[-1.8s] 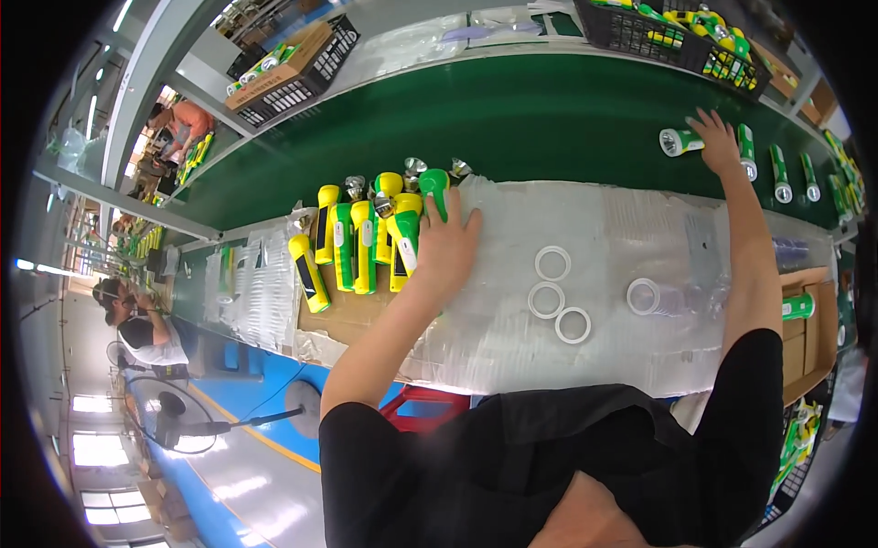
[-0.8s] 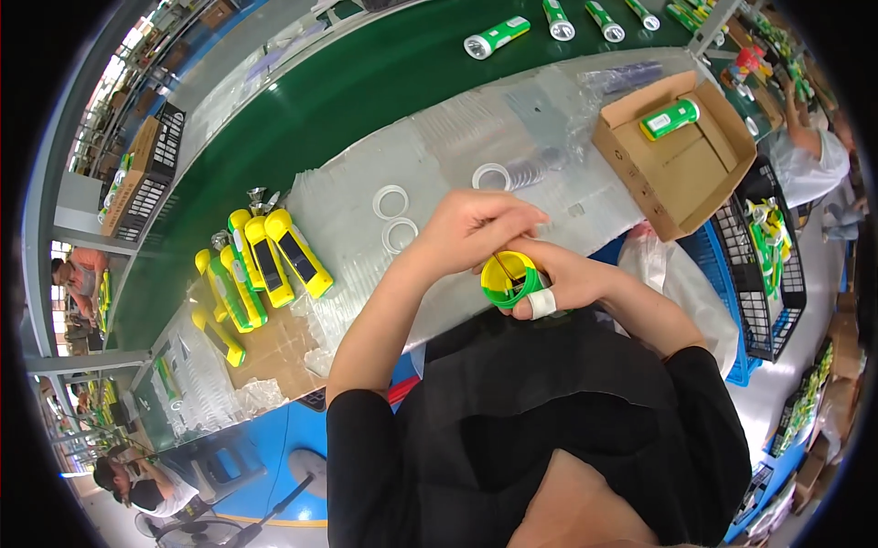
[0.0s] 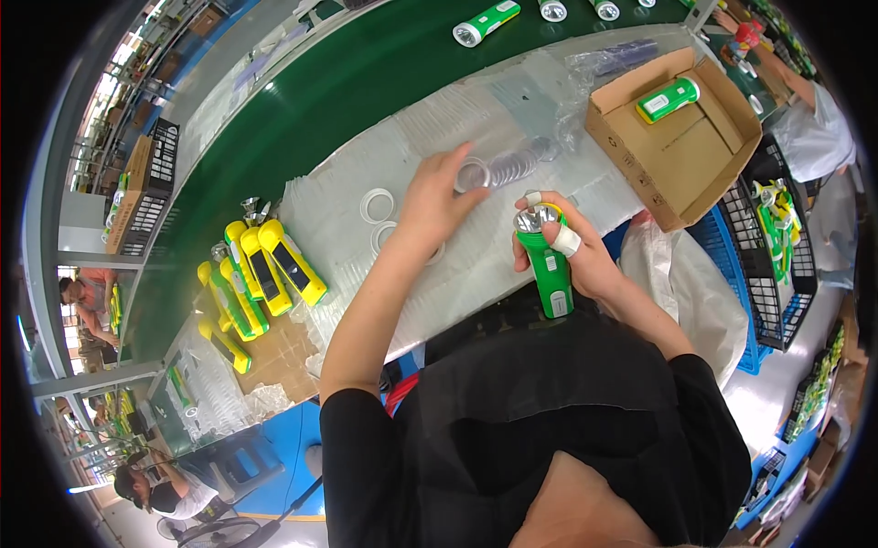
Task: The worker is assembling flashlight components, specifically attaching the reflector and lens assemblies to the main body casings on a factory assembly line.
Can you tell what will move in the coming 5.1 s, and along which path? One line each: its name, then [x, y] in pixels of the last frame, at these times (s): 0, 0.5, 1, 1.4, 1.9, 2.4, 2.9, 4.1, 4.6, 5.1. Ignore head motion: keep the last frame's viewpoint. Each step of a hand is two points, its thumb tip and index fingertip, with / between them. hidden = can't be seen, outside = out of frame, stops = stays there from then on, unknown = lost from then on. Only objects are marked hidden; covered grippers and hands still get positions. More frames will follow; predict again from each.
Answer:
green and yellow flashlight: [546, 258] [547, 249] [515, 276] [492, 240] [498, 201] [505, 215] [541, 218] [552, 266] [418, 20] [453, 18]
green and yellow flashlight: [291, 263] [291, 263] [291, 263] [291, 263] [291, 263] [291, 263] [291, 263] [291, 263] [289, 255] [371, 205]
white plastic ring: [472, 177] [408, 170] [408, 170] [426, 165] [458, 156] [487, 172] [554, 168] [643, 204] [462, 11] [470, 27]
left hand: [484, 193]/[466, 148] [487, 190]/[481, 153] [498, 250]/[514, 213] [450, 184]/[438, 139] [463, 186]/[444, 149] [500, 218]/[491, 175] [558, 204]/[551, 167] [586, 315]/[612, 222] [315, 224]/[276, 205] [390, 232]/[365, 195]
right hand: [546, 220]/[518, 205] [543, 220]/[514, 204] [509, 246]/[486, 230] [510, 212]/[483, 187] [488, 185]/[476, 151] [502, 188]/[495, 134] [588, 187]/[564, 156] [617, 262]/[589, 172] [451, 12]/outside [387, 168]/[399, 166]

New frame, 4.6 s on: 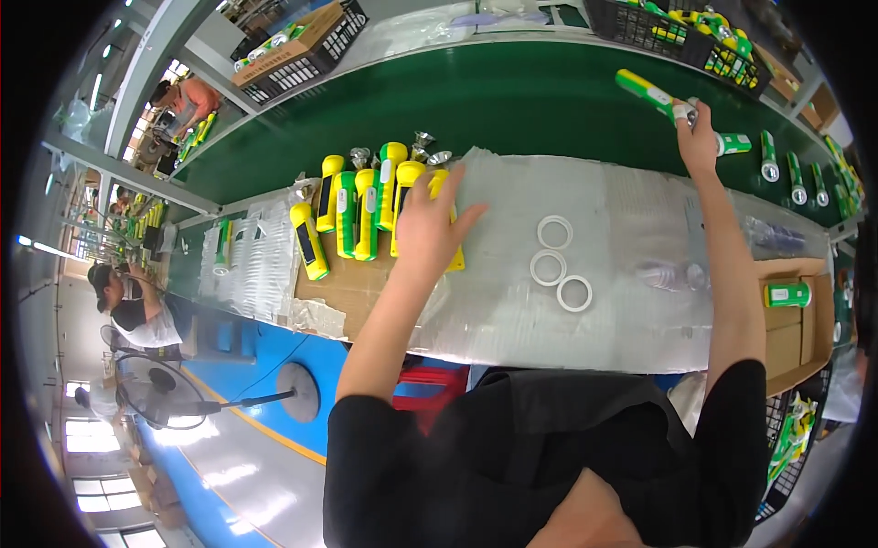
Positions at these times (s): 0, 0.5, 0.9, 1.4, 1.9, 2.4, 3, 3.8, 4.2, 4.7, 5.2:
green and yellow flashlight: [656, 97] [709, 121] stops
green and yellow flashlight: [447, 219] [554, 232] [633, 361] [636, 372] [663, 362] [629, 372] [648, 302] [647, 311] [657, 320] stops
white plastic ring: [690, 115] [704, 146] stops
white plastic ring: [547, 267] [547, 267] [547, 267] [547, 267] [547, 267] [547, 267] [543, 264] [648, 268] [677, 287] [690, 291] [686, 298]
left hand: [482, 207]/[459, 165] [551, 263]/[554, 220] [657, 279]/[665, 256] [656, 346]/[670, 324] [635, 277]/[651, 245] [631, 340]/[652, 324] [538, 286]/[540, 245] [634, 317]/[652, 280] [649, 327]/[671, 290] [674, 320]/[685, 289] [663, 320]/[681, 297]
right hand: [679, 108]/[691, 103] [580, 209]/[579, 209] [634, 373]/[616, 314] [637, 328]/[635, 299] [685, 332]/[666, 303] [630, 336]/[617, 309] [660, 286]/[647, 246] [635, 292]/[642, 247] [677, 318]/[690, 272] [692, 316]/[698, 286] [673, 313]/[696, 286]

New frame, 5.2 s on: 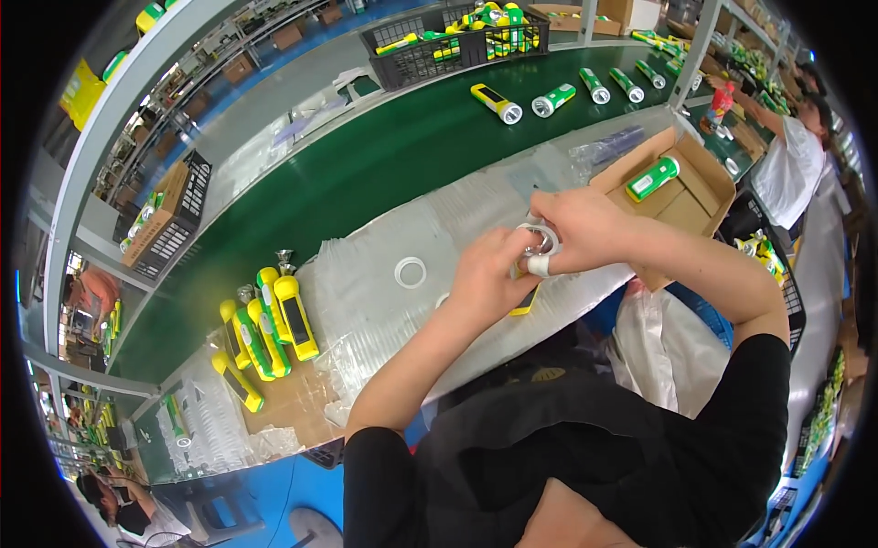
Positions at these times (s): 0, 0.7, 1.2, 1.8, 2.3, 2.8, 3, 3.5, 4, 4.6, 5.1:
green and yellow flashlight: [528, 281] [506, 268] [461, 116] [480, 113] stops
green and yellow flashlight: [295, 318] [295, 318] [287, 292] [341, 265] [484, 259] [535, 313] [539, 322] [561, 301] [527, 323] [512, 257] [522, 260]
white plastic ring: [538, 241] [535, 234] [488, 120] [494, 125] stops
white plastic ring: [410, 273] [410, 273] [410, 273] [410, 273] [410, 273] [410, 273] [410, 273] [410, 273] [410, 273] [430, 235] [501, 232]
left hand: [538, 272]/[535, 244] [546, 281]/[534, 243] [329, 294]/[300, 270] [349, 279]/[329, 249] [447, 258]/[428, 226] [517, 275]/[528, 266] [532, 290]/[539, 264] [508, 259]/[501, 224] [504, 290]/[522, 269] [439, 247]/[422, 220] [510, 267]/[507, 236]
right hand: [533, 260]/[544, 226] [535, 225]/[515, 214] [489, 125]/[492, 113] [390, 242]/[390, 236] [466, 241]/[458, 220] [512, 303]/[492, 276] [512, 296]/[500, 280] [556, 268]/[535, 260] [508, 290]/[492, 286] [504, 246]/[492, 223] [509, 251]/[497, 218]

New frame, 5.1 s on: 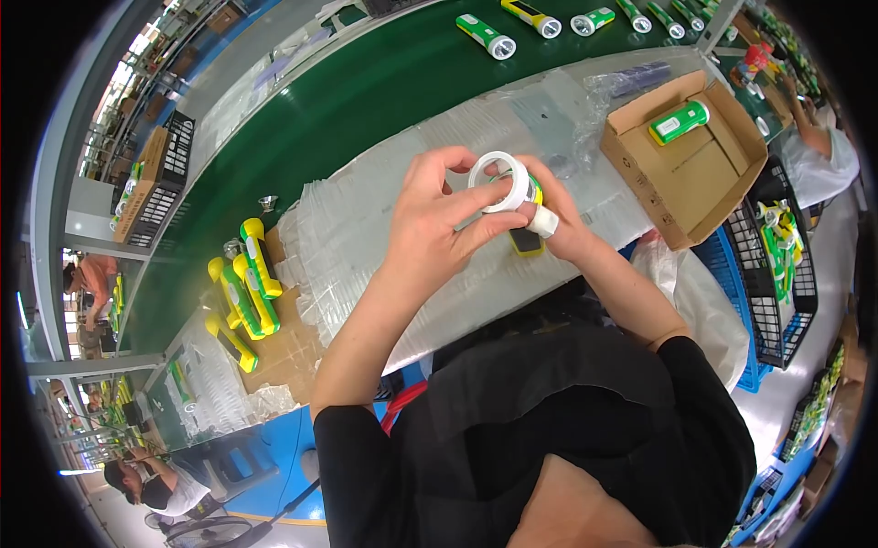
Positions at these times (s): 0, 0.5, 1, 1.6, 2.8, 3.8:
green and yellow flashlight: [524, 219] [542, 226] [544, 224] [544, 223] [428, 52] [481, 43]
white plastic ring: [498, 182] [555, 187] [565, 178] [558, 180] [432, 56] [504, 55]
left hand: [511, 223]/[507, 186] [560, 229]/[554, 186] [563, 216]/[556, 182] [552, 212]/[556, 181] [446, 60]/[432, 42] [403, 246]/[400, 231]
right hand: [509, 203]/[496, 161] [583, 213]/[555, 175] [575, 195]/[573, 158] [547, 227]/[554, 165] [689, 141]/[679, 108] [655, 119]/[676, 95]

